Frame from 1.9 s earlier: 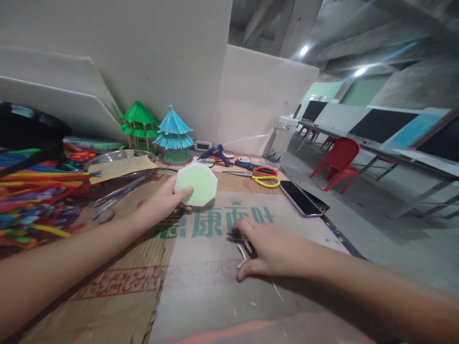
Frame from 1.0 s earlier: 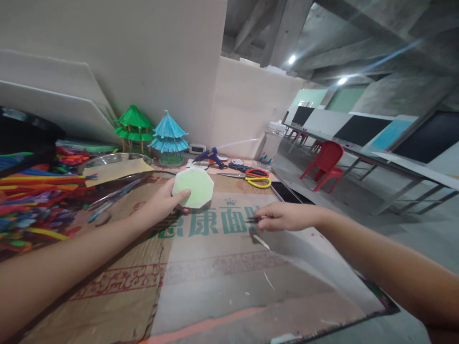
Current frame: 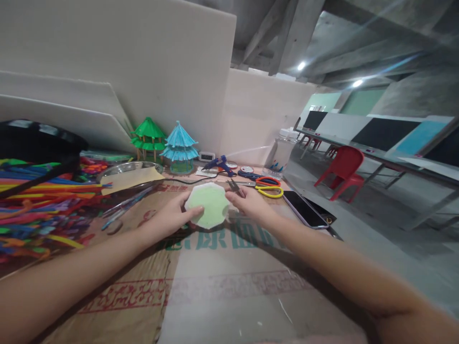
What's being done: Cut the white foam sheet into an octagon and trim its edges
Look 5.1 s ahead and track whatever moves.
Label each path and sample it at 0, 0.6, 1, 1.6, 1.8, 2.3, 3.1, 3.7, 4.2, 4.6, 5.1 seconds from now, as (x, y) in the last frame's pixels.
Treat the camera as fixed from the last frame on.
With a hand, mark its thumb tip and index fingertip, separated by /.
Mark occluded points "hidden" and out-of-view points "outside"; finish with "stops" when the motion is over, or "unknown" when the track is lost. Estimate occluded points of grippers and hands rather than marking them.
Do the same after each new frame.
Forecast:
white foam octagon with green paper face: (208, 204) (201, 195) (201, 196) (202, 197) (202, 197) (203, 200) (205, 204) (206, 204) (206, 208) (206, 206) (193, 189)
small dark thread snips: (236, 189) (228, 196) (227, 200) (226, 200) (226, 201) (226, 201) (227, 199) (227, 199) (226, 198) (229, 196) (231, 194)
left hand: (206, 207)/(205, 194) (198, 194)/(196, 184) (197, 193)/(196, 184) (197, 194)/(197, 183) (197, 194)/(197, 184) (201, 199)/(201, 187) (201, 200)/(202, 189) (203, 201)/(203, 190) (204, 206)/(204, 193) (202, 202)/(203, 190) (193, 187)/(194, 183)
right hand: (221, 195)/(225, 198) (231, 193)/(224, 204) (228, 196)/(223, 208) (226, 197)/(223, 209) (226, 197)/(223, 210) (227, 197)/(227, 211) stops

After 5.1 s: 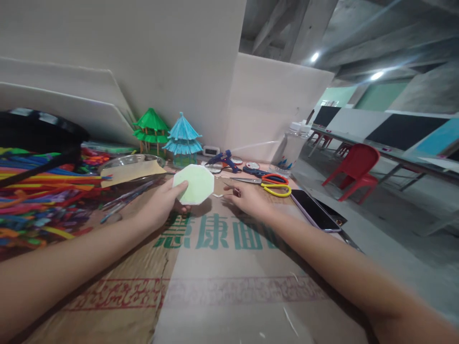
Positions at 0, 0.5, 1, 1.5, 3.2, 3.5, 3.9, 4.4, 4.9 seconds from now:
white foam octagon with green paper face: (194, 184) (194, 186) (205, 198) (205, 195) (205, 195) (205, 195) (199, 188) (208, 199) (207, 196)
left hand: (194, 183)/(196, 179) (194, 184)/(195, 178) (203, 195)/(202, 186) (204, 195)/(204, 192) (206, 197)/(204, 185) (206, 197)/(205, 186) (200, 190)/(198, 181) (205, 197)/(204, 187) (203, 194)/(203, 187)
right hand: (224, 197)/(224, 192) (232, 205)/(232, 208) (229, 194)/(228, 197) (219, 199)/(225, 205) unknown

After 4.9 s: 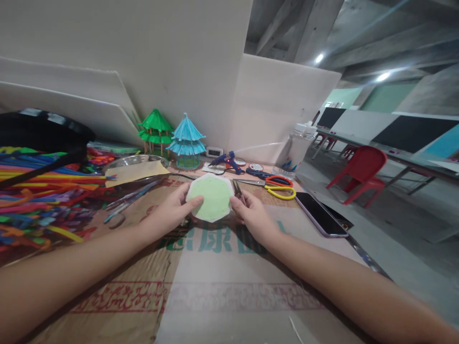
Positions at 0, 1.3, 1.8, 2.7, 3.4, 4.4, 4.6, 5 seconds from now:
white foam octagon with green paper face: (211, 198) (210, 198) (210, 199) (210, 199) (211, 201) (213, 208) stops
left hand: (207, 196)/(206, 189) (206, 196)/(205, 190) (207, 198)/(207, 191) (207, 195)/(207, 189) (207, 197)/(208, 191) (210, 207)/(206, 203) (211, 206)/(207, 203) (209, 201)/(207, 196)

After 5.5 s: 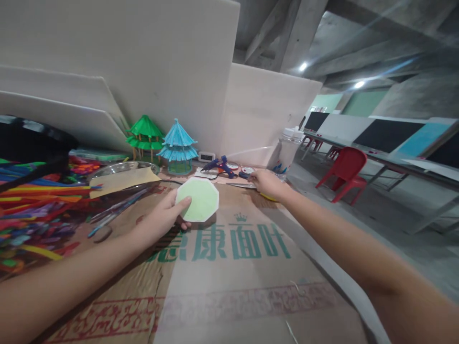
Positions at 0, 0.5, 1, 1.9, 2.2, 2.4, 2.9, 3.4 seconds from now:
white foam octagon with green paper face: (197, 199) (198, 201) (198, 200) (204, 206) (206, 203) (202, 203) stops
small dark thread snips: (249, 176) hidden hidden (238, 196) (234, 206) (232, 207) (229, 202) (229, 199)
left hand: (198, 198)/(194, 196) (197, 195)/(195, 194) (196, 195)/(196, 194) (203, 213)/(205, 201) (201, 203)/(201, 204) (200, 202)/(200, 196) (198, 201)/(196, 193) (197, 201)/(197, 194)

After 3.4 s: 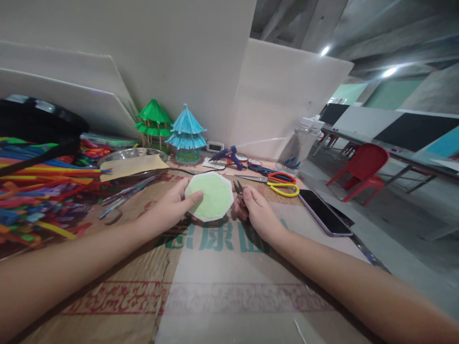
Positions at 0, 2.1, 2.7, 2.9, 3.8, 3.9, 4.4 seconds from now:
white foam octagon with green paper face: (209, 196) (214, 206) (208, 196) stops
small dark thread snips: (239, 191) (237, 194) (240, 192) (246, 190) (265, 167) (267, 165) (305, 230)
left hand: (206, 191)/(205, 183) (214, 203)/(210, 198) (208, 191)/(206, 183) stops
right hand: (242, 186)/(234, 194) (237, 194)/(237, 208) (232, 196)/(230, 197) (240, 190)/(238, 192) (259, 170)/(263, 167) (261, 170)/(265, 169) (279, 252)/(276, 253)

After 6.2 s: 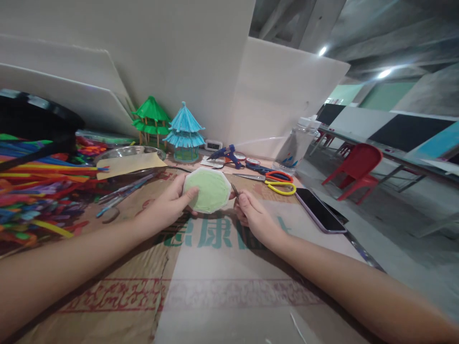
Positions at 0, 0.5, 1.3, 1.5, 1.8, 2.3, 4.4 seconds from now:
white foam octagon with green paper face: (207, 190) (208, 191) (210, 195) (209, 192) (209, 194) (209, 192) (213, 200)
left hand: (204, 187)/(204, 182) (205, 188)/(205, 181) (205, 191)/(206, 185) (205, 188)/(205, 183) (205, 190)/(205, 184) (204, 190)/(204, 185) (207, 198)/(208, 193)
right hand: (239, 192)/(229, 200) (235, 195)/(233, 197) (239, 191)/(238, 206) (240, 192)/(233, 205) (239, 193)/(233, 207) (240, 191)/(234, 205) (240, 191)/(235, 197)

